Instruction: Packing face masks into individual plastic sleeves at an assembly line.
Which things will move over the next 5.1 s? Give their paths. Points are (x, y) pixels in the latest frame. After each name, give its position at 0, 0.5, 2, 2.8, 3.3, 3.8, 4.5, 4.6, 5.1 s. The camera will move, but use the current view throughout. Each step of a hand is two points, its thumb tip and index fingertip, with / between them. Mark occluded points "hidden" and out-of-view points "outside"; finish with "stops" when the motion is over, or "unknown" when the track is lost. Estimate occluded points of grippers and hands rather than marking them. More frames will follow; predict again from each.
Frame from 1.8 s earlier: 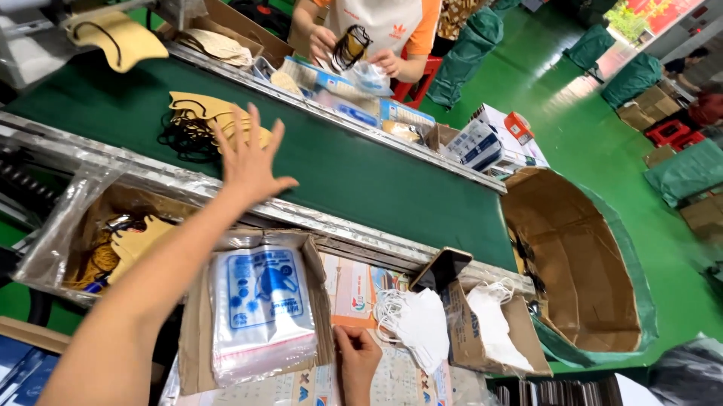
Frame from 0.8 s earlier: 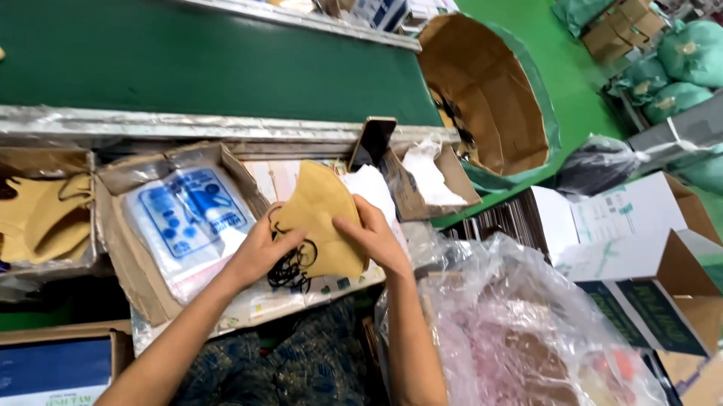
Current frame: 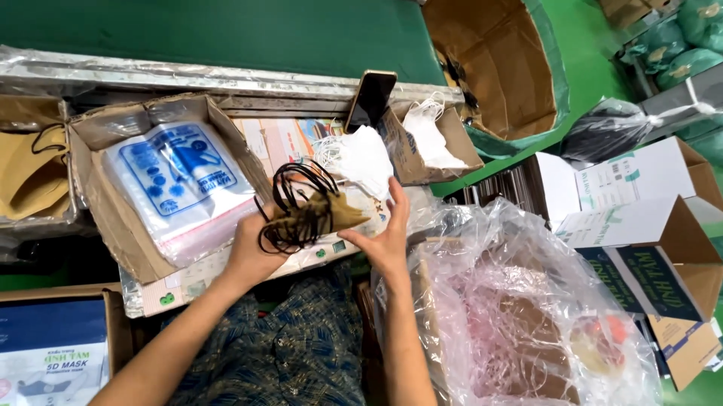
stack of tan face masks: (316, 214) (310, 237) (321, 226) (336, 209) (342, 210) (336, 241) (358, 270) (361, 272) (374, 253)
clear plastic sleeve: hidden hidden (202, 182) (290, 188) (336, 216) (335, 240) (352, 258) (354, 259) (366, 248)
left hand: (303, 236)/(296, 211) (310, 250)/(304, 203) (227, 169)/(224, 165) (323, 215)/(327, 193) (330, 231)/(329, 211) (336, 239)/(345, 214) (359, 245)/(369, 203) (363, 252)/(375, 212) (366, 238)/(374, 208)
right hand: (342, 228)/(391, 180) (311, 244)/(317, 207) (311, 241)/(316, 225) (351, 217)/(350, 199) (348, 237)/(360, 221) (353, 245)/(356, 229) (379, 211)/(382, 199) (387, 212)/(389, 206) (514, 299)/(518, 283)

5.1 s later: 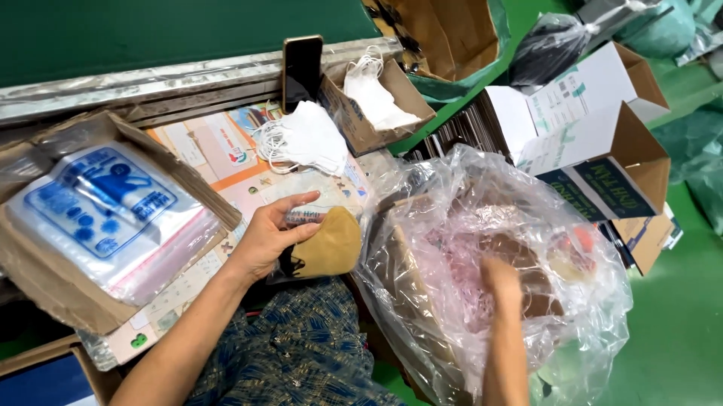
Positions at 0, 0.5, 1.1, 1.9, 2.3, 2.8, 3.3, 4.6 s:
stack of tan face masks: (325, 245) (327, 255) (328, 274) outside hidden hidden hidden hidden
clear plastic sleeve: (320, 239) (322, 250) (324, 272) outside hidden hidden hidden hidden
left hand: (316, 230)/(319, 196) (317, 236)/(328, 205) (277, 221)/(286, 229) (149, 201)/(148, 176) (171, 152)/(177, 139) (4, 66)/(1, 47) outside (270, 256)/(256, 209)
right hand: (483, 248)/(483, 232) (371, 232)/(358, 213) (394, 238)/(385, 245) (404, 86)/(412, 69) (309, 117)/(304, 116) (250, 152)/(247, 157) (242, 156)/(234, 156) (308, 197)/(316, 171)

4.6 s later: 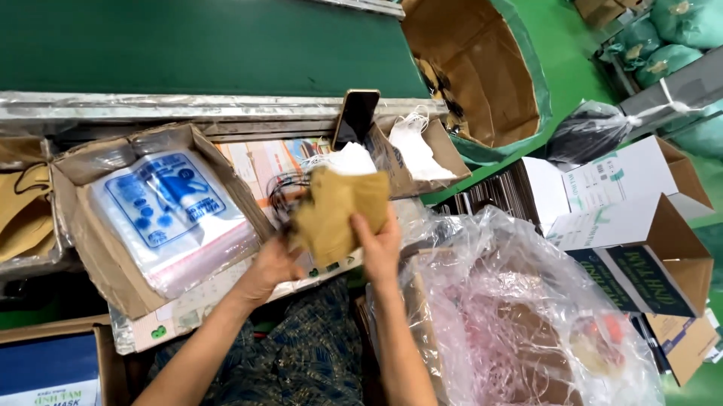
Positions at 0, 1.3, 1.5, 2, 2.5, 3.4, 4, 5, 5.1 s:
stack of tan face masks: (333, 214) (309, 235) (315, 232) (322, 232) (330, 268) (337, 293) (379, 301) (415, 273) (416, 275)
clear plastic sleeve: hidden (167, 206) (172, 207) (235, 205) (318, 241) (323, 268) (340, 280) (358, 279) (360, 283)
left hand: (307, 261)/(302, 217) (222, 216)/(223, 210) (206, 207)/(208, 207) (260, 206)/(259, 202) (313, 240)/(327, 211) (335, 257)/(347, 232) (346, 266)/(356, 225) (350, 255)/(364, 229) (338, 251)/(357, 237)
right hand: (352, 214)/(363, 192) (306, 248)/(309, 238) (314, 245)/(317, 243) (307, 243)/(311, 233) (350, 234)/(342, 221) (343, 260)/(346, 250) (365, 227)/(368, 222) (404, 269)/(392, 250) (411, 271)/(399, 251)

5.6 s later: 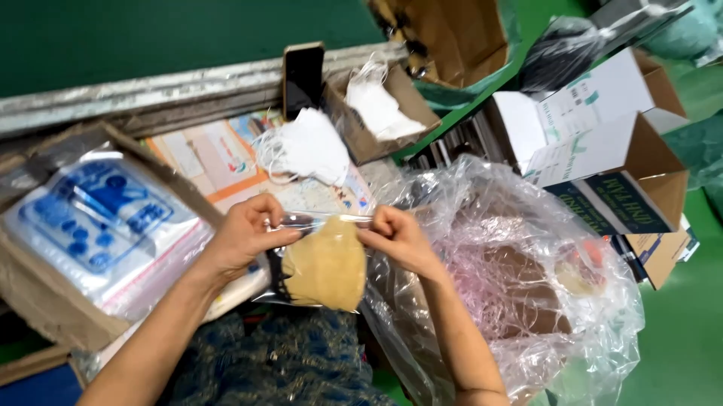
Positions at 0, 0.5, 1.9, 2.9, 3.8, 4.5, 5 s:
stack of tan face masks: (320, 266) outside hidden hidden hidden hidden hidden
clear plastic sleeve: (316, 262) outside hidden hidden hidden hidden hidden
stack of tan face masks: hidden hidden hidden outside outside (215, 186) (281, 217)
left hand: (294, 236)/(277, 226) (156, 144)/(146, 118) (56, 76)/(17, 47) outside outside (223, 167)/(233, 156) (277, 209)/(291, 204)
right hand: (362, 233)/(389, 234) (378, 98)/(386, 80) (224, 197)/(223, 195) (241, 192)/(241, 192) (245, 184)/(244, 175) (223, 245)/(234, 174) (310, 158)/(297, 139)

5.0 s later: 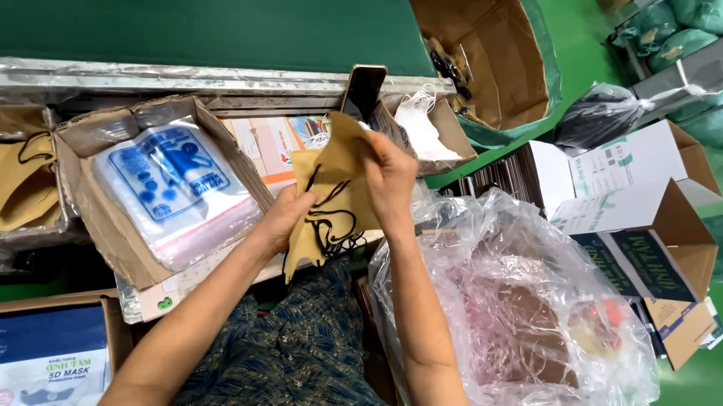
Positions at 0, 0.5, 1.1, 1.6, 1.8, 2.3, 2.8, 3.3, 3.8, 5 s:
stack of tan face masks: (333, 192) (340, 198) (327, 179) (327, 170) (340, 200) (369, 239) (325, 200) (318, 235) (317, 259) (306, 213)
left hand: (318, 194)/(331, 193) (332, 206)/(334, 190) (324, 182)/(331, 172) (321, 185)/(330, 172) (326, 206)/(336, 193) (300, 216)/(305, 190) (312, 229)/(311, 214) (324, 259)/(292, 206) (301, 263)/(322, 242) (285, 228)/(284, 174)
right hand: (364, 148)/(357, 129) (365, 147)/(367, 141) (331, 250)/(324, 241) (312, 306)/(315, 310) (356, 218)/(375, 187) (375, 237)/(370, 201) (339, 218)/(380, 188) (326, 231)/(321, 215) (307, 246)/(314, 199) (308, 222)/(318, 205)

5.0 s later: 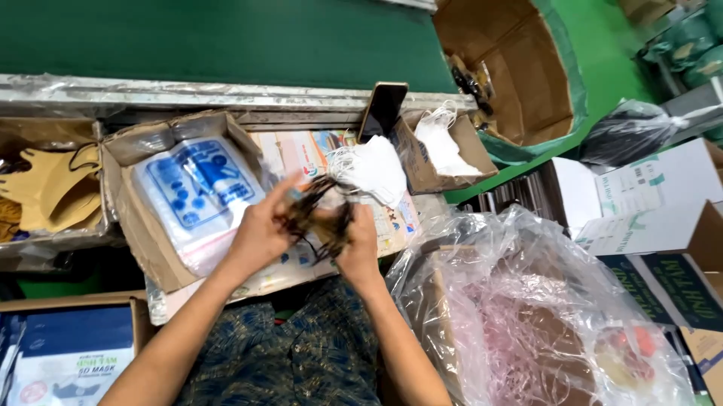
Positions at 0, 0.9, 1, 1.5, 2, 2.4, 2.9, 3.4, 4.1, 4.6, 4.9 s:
stack of tan face masks: (320, 217) (341, 240) (339, 245) (335, 263) (343, 264) (347, 280) (357, 285) (366, 261) (367, 283) (355, 243) (395, 99)
clear plastic sleeve: (277, 203) (337, 244) (339, 245) (335, 256) (344, 250) (346, 262) (354, 273) (363, 254) (363, 277) (353, 237) (395, 94)
left hand: (301, 232)/(300, 180) (345, 257)/(348, 241) (342, 254)/(351, 232) (343, 254)/(351, 231) (341, 245)/(348, 213) (349, 254)/(359, 220) (361, 265)/(373, 220) (360, 243)/(364, 207) (341, 242)/(361, 232) (337, 202)/(328, 197) (263, 112)/(250, 78)
right hand: (322, 226)/(332, 210) (349, 263)/(363, 252) (351, 253)/(366, 238) (353, 263)/(359, 248) (371, 206)/(382, 183) (357, 204)/(360, 196) (379, 222)/(381, 209) (541, 306)/(539, 298) (419, 267)/(407, 249) (403, 217)/(414, 224) (427, 118)/(436, 116)

